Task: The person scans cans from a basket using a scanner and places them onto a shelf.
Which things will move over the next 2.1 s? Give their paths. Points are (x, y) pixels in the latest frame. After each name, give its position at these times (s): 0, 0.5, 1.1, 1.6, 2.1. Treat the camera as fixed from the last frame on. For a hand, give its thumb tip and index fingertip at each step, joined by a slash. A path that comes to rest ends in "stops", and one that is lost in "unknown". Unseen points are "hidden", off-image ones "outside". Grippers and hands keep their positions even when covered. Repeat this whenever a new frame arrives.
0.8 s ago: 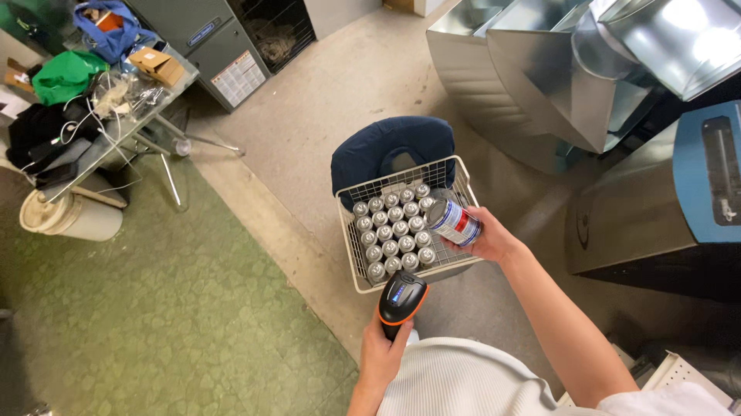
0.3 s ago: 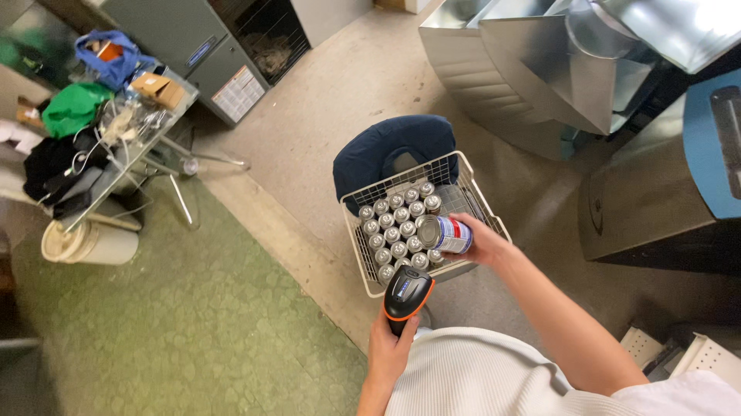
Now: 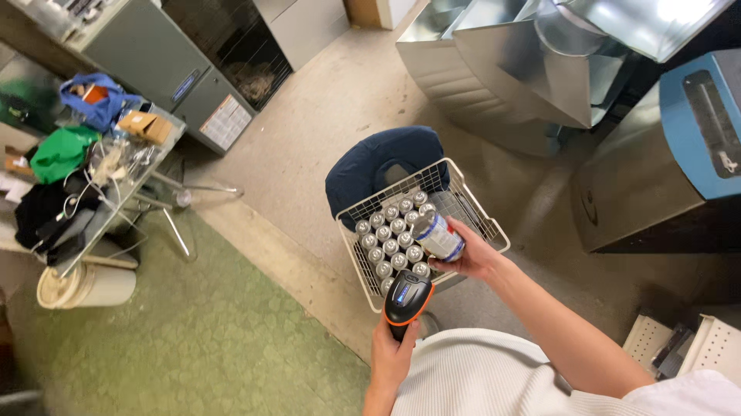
black and orange barcode scanner: (406, 300) (397, 293) (383, 286) (377, 281) (380, 274)
metal can with blue, white, red and yellow label: (438, 237) (445, 223) (440, 240) (435, 247) (437, 250)
left hand: (416, 321)/(409, 305) (405, 313)/(401, 303) (388, 307)/(387, 294) (380, 300)/(380, 286) (382, 292)/(381, 274)
right hand: (447, 223)/(437, 233) (454, 218)/(444, 220) (448, 224)/(434, 238) (441, 235)/(430, 240) (443, 237)/(435, 248)

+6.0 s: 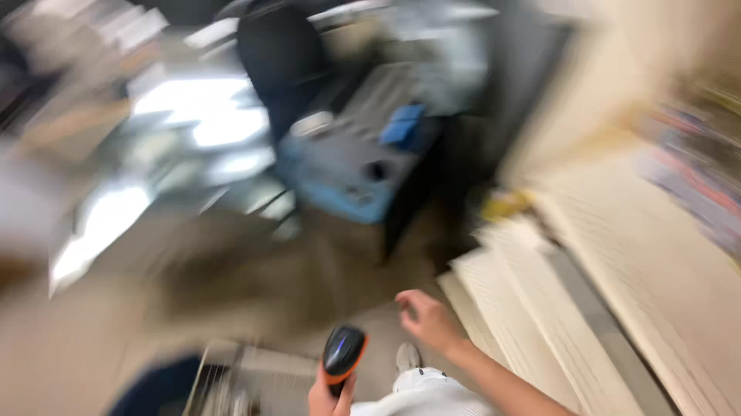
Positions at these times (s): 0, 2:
right hand: (404, 319)/(395, 308) outside

